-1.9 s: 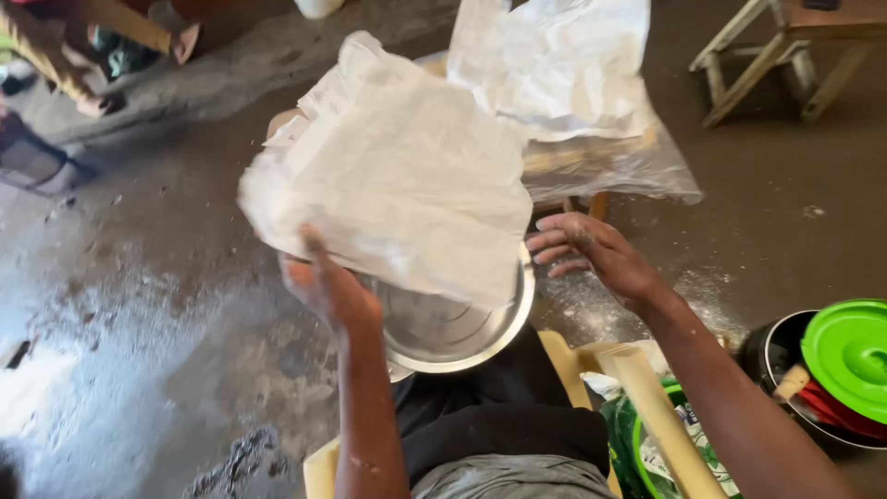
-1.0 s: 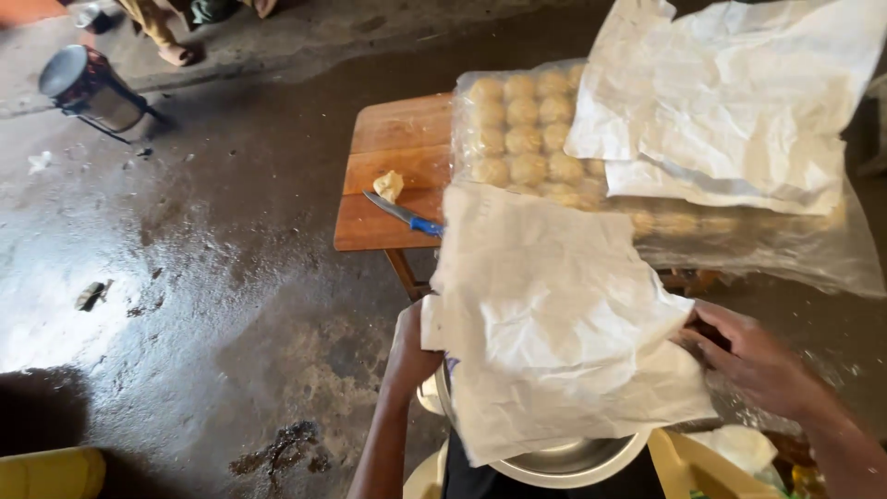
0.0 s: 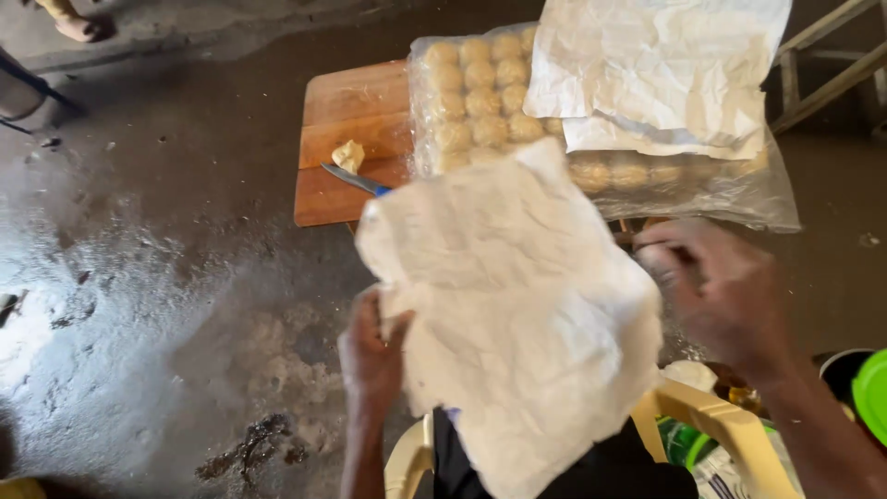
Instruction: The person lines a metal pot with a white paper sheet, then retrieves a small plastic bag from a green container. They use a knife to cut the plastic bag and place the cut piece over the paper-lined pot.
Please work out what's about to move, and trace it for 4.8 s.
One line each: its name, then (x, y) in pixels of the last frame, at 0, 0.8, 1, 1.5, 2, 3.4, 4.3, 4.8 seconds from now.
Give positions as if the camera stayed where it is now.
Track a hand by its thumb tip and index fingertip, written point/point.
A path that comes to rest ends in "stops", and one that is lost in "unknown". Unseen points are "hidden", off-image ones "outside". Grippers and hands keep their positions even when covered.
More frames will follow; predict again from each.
white paper sheet: (513, 316) (531, 325) (527, 314) (521, 303) (534, 326) (503, 304) stops
left hand: (411, 310)/(391, 291) (411, 340)/(401, 358) (413, 317)/(415, 303) (557, 340)/(530, 278) (534, 340)/(505, 261) (499, 385)/(490, 301) (533, 294)/(530, 290) (502, 241)/(506, 254)
right hand: (650, 254)/(642, 241) (593, 245)/(619, 198) (612, 256)/(648, 226) (557, 197)/(576, 195) (565, 249)/(572, 233) (537, 361)/(507, 269) (526, 366)/(530, 331) (516, 293)/(545, 247)

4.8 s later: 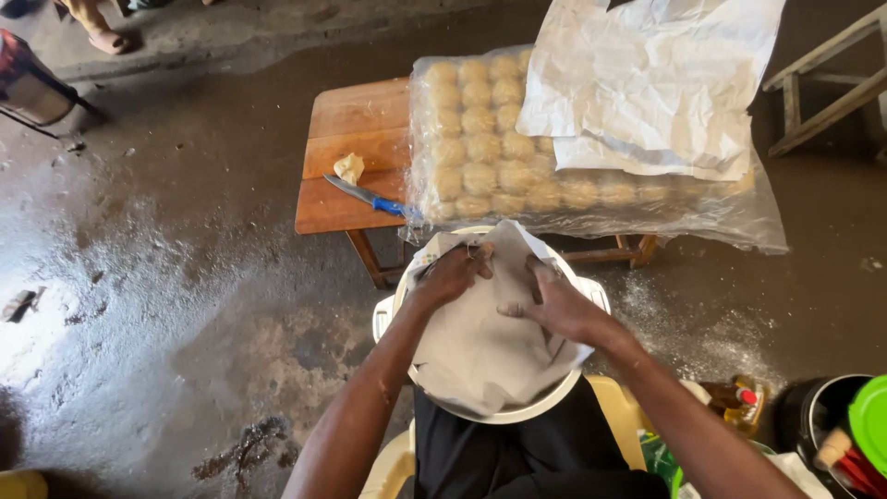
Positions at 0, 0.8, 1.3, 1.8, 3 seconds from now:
left hand: (489, 256)/(494, 269) (471, 221)/(494, 258) (476, 224)/(504, 266) (506, 259)/(506, 265) (551, 272)/(543, 259)
right hand: (496, 307)/(527, 262) (517, 396)/(477, 352) (479, 384)/(431, 360) (475, 373)/(487, 327) (481, 353)/(472, 319)

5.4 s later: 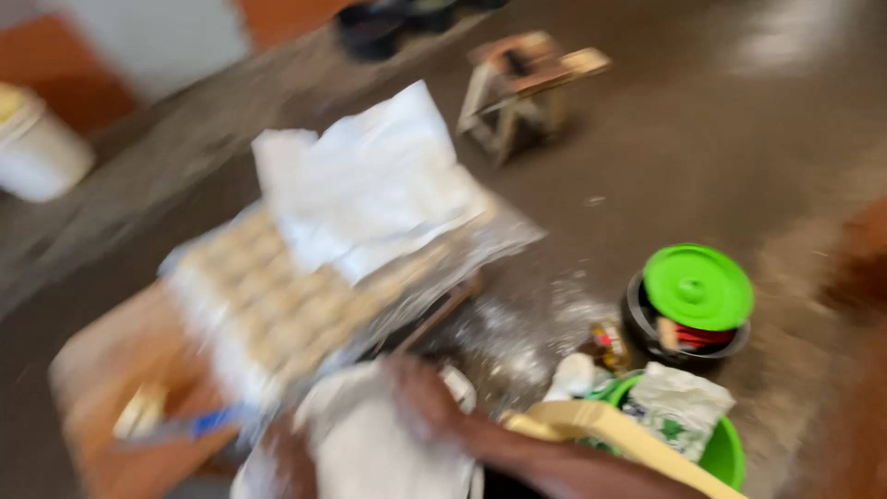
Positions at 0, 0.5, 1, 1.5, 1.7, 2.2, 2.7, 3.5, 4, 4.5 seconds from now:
white paper sheet: (367, 441) (378, 468) (380, 465) (378, 467) (380, 468) (374, 477) (361, 466) (352, 468) (365, 479) (367, 467)
metal pot with handles: (374, 450) (383, 477) (381, 477) (378, 477) (378, 479) (373, 478) (371, 464) (367, 468) (372, 469) (381, 461)
left hand: (312, 410)/(314, 389) (305, 411)/(294, 389) (306, 401)/(300, 396) (307, 403)/(296, 385) (310, 401)/(304, 386) (302, 405)/(300, 386) (311, 407)/(300, 385) outside outside outside
right hand: (405, 382)/(392, 366) (342, 402)/(335, 380) (320, 393)/(319, 388) (292, 373)/(302, 381) (311, 394)/(311, 374) (335, 419)/(325, 404) outside/(327, 462) outside/(324, 463) outside/(325, 458) (399, 498)/(326, 457)

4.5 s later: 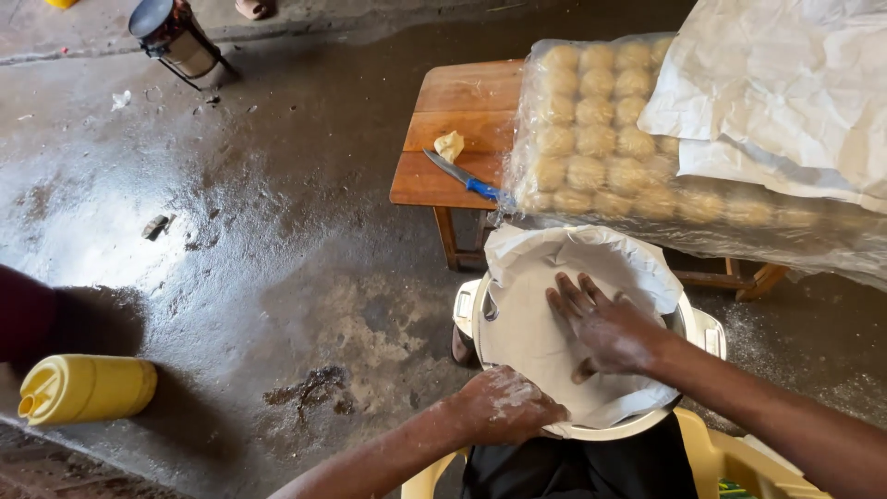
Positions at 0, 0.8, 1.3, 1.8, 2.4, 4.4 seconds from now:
white paper sheet: (571, 326) (565, 331) (573, 335) (570, 338) (567, 339) (595, 306)
left hand: (541, 418)/(565, 415) (659, 413)/(631, 377) (675, 416)/(670, 407) (694, 415)/(675, 404) (697, 411)/(659, 367) (593, 398)/(618, 376)

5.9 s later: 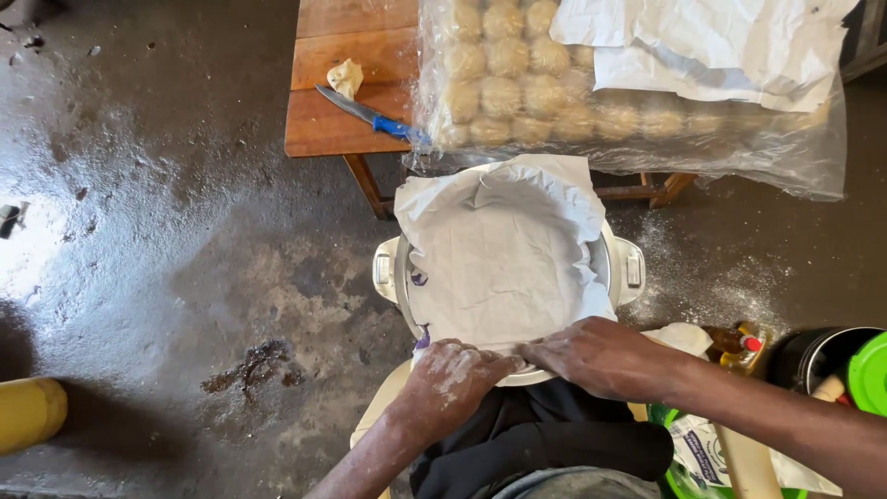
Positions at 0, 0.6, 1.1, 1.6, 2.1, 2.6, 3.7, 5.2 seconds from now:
white paper sheet: (502, 261) (500, 266) (498, 270) (499, 278) (502, 279) (509, 279) (508, 286) (517, 278)
metal pot with handles: (507, 273) (508, 273) (507, 272) (502, 271) (502, 272) (502, 272) (505, 279) (529, 273)
left hand: (497, 374)/(521, 367) (489, 375)/(523, 366) (501, 295)/(502, 288) (475, 230)/(467, 198) (444, 200)/(442, 186) (446, 197)/(443, 186) (490, 175)/(492, 156) (496, 251)/(489, 223)
right hand: (522, 353)/(520, 352) (502, 336)/(480, 228) (498, 336)/(478, 233) (504, 341)/(473, 239) (499, 339)/(477, 239) (523, 191)/(518, 163) (533, 201)/(534, 192) (500, 331)/(494, 261)

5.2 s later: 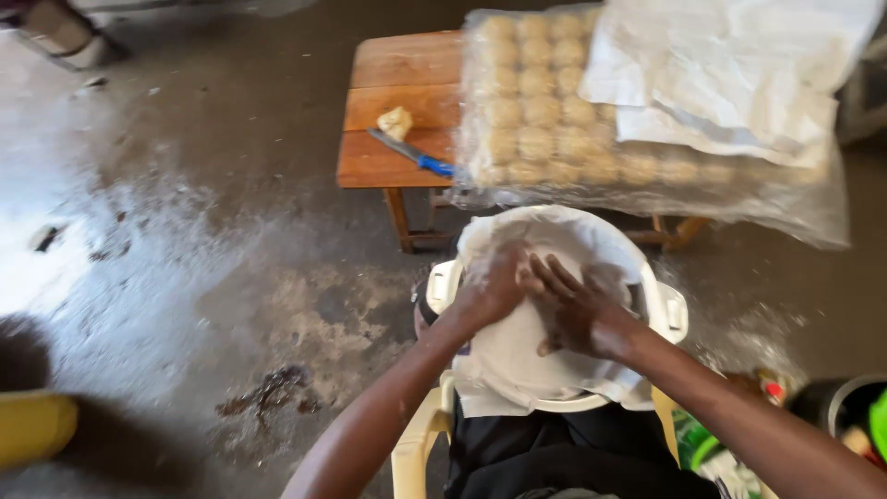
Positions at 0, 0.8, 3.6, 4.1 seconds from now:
white paper sheet: (543, 313) (532, 302) (466, 214) (466, 214)
metal pot with handles: (554, 309) (538, 297) (472, 266) (472, 266)
left hand: (544, 277)/(535, 253) (509, 273)/(500, 272) unknown
right hand: (541, 355)/(534, 290) (545, 351)/(527, 273) (810, 452)/(819, 459) (882, 497)/(880, 498)

